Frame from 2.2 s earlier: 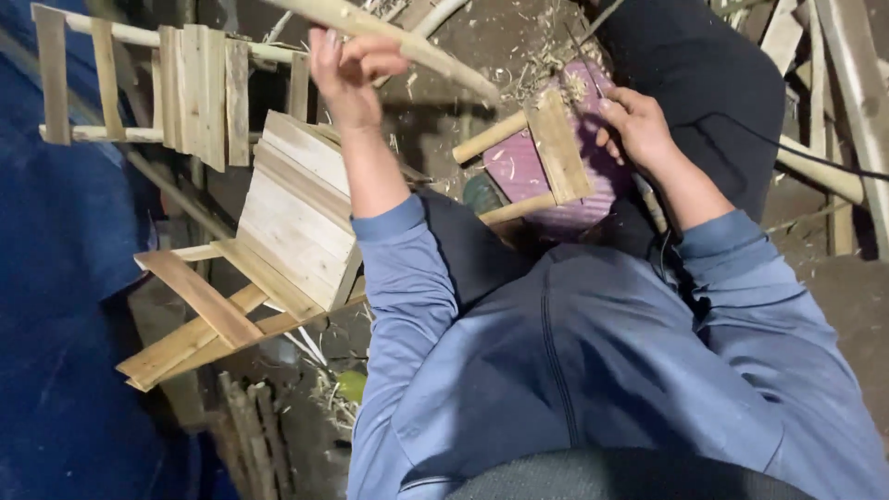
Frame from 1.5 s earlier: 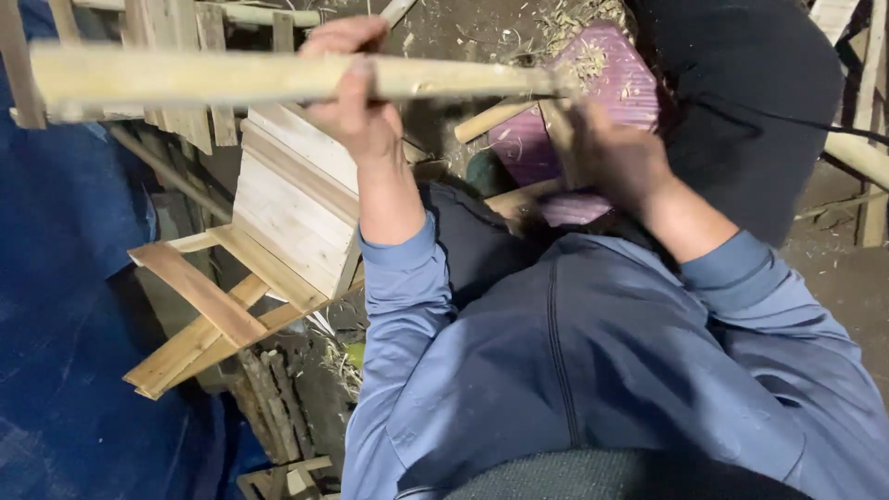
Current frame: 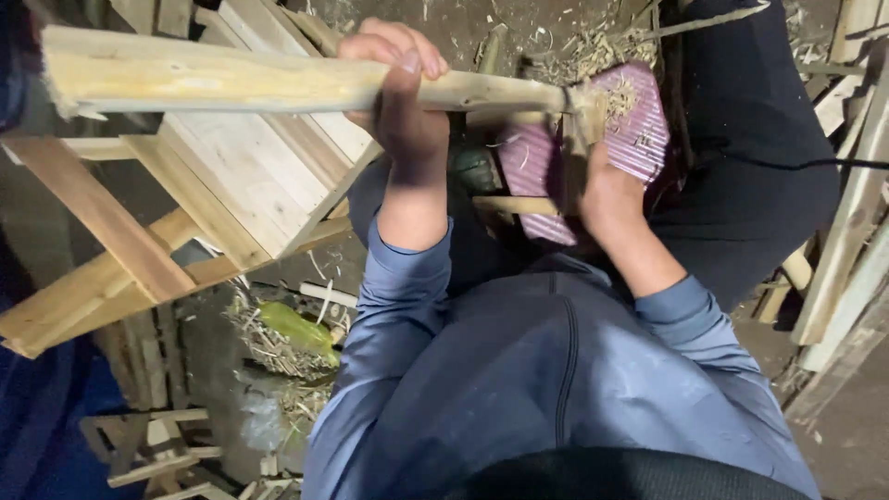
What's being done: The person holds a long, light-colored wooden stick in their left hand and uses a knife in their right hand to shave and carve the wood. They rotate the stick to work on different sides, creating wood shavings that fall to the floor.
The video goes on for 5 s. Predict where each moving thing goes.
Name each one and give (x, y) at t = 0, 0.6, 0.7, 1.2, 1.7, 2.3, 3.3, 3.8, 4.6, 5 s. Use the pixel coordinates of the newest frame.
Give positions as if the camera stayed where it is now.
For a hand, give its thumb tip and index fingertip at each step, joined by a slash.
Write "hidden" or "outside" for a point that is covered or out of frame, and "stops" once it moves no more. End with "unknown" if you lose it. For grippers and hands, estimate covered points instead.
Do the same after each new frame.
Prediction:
long light-colored wooden stick: (313, 83) (307, 89) (306, 84) (316, 89) (334, 83) (339, 81) (358, 84) (373, 84) (349, 86) (338, 90)
dark-bladed knife: (576, 132) (591, 128) (580, 125) (590, 127) (597, 121) (552, 117) (588, 105) stops
left hand: (409, 60)/(398, 69) (397, 68)/(387, 75) (399, 64)/(383, 71) (394, 65)/(382, 74) (387, 51)/(375, 64) (374, 50)/(376, 64) (385, 54)/(379, 63) (389, 60)/(386, 69) (374, 56)/(373, 64) (381, 57)/(378, 66)
right hand: (592, 186)/(602, 142) (601, 181)/(607, 155) (589, 183)/(605, 138) (604, 185)/(612, 143) (610, 167)/(620, 127) (587, 186)/(583, 134) (608, 171)/(607, 136) (598, 175)/(609, 120) (588, 160)/(602, 125) (601, 169)/(610, 126)

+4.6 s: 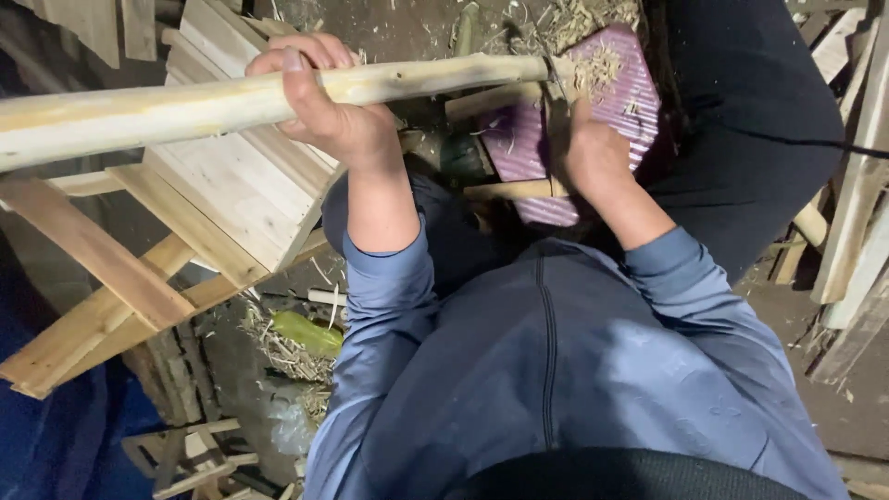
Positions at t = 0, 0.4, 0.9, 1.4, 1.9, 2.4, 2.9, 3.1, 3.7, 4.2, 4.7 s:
long light-colored wooden stick: (278, 97) (265, 104) (277, 102) (265, 107) (279, 109) (263, 106) (291, 106) (276, 112) (284, 107) (283, 122) (290, 122)
dark-bladed knife: (558, 83) (563, 78) (547, 83) (573, 67) (567, 77) (574, 76) (550, 77) (563, 84) (575, 72) (568, 86) (573, 77)
left hand: (298, 63)/(301, 71) (302, 63)/(304, 72) (296, 66)/(306, 79) (307, 63)/(311, 77) (308, 70)/(311, 82) (307, 64)/(309, 77) (326, 81)/(325, 83) (326, 86)/(325, 85) (334, 98)/(329, 87) (345, 133)/(357, 106) (336, 124)/(347, 106)
right hand: (569, 135)/(580, 96) (586, 142)/(590, 95) (579, 148)/(580, 100) (588, 144)/(591, 105) (577, 150)/(593, 105) (590, 139)/(593, 98) (586, 148)/(582, 97) (584, 143)/(588, 96) (595, 143)/(593, 116) (580, 147)/(587, 103) (568, 146)/(593, 102)

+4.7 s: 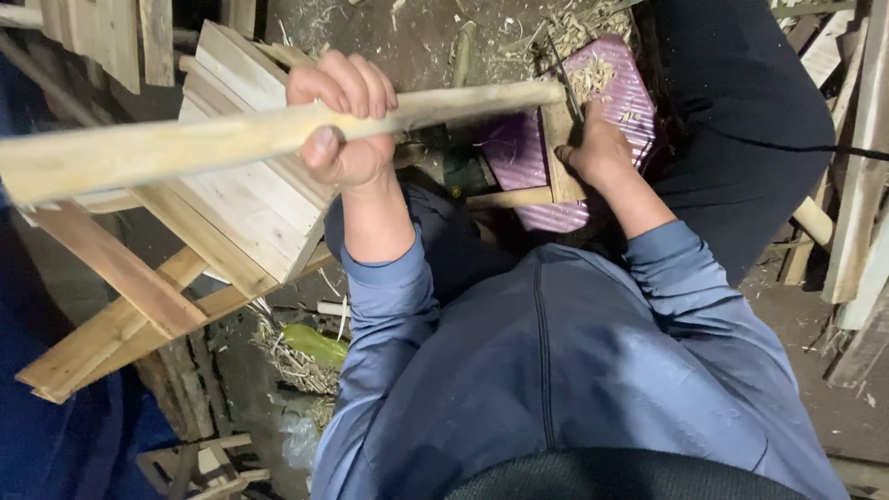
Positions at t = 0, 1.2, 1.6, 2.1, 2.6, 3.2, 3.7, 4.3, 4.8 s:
long light-colored wooden stick: (289, 129) (241, 131) (238, 124) (244, 128) (233, 123) (245, 124) (245, 125) (240, 117) (252, 123)
dark-bladed knife: (567, 86) (508, 97) (518, 88) (506, 101) (534, 80) (521, 98) (532, 116) (557, 76) (540, 80)
left hand: (332, 130)/(342, 114) (287, 139)/(333, 103) (287, 130)/(329, 97) (293, 125)/(330, 101) (302, 128)/(339, 102) (303, 127)/(341, 100) (312, 122)/(346, 100) (311, 115)/(345, 97) (319, 123)/(353, 98)
right hand: (565, 152)/(588, 110) (544, 170)/(552, 108) (554, 178)/(562, 131) (553, 176)/(558, 116) (565, 178)/(579, 140) (555, 173)/(567, 139) (559, 190)/(571, 151) (577, 164)/(596, 135) (564, 161)/(572, 134)

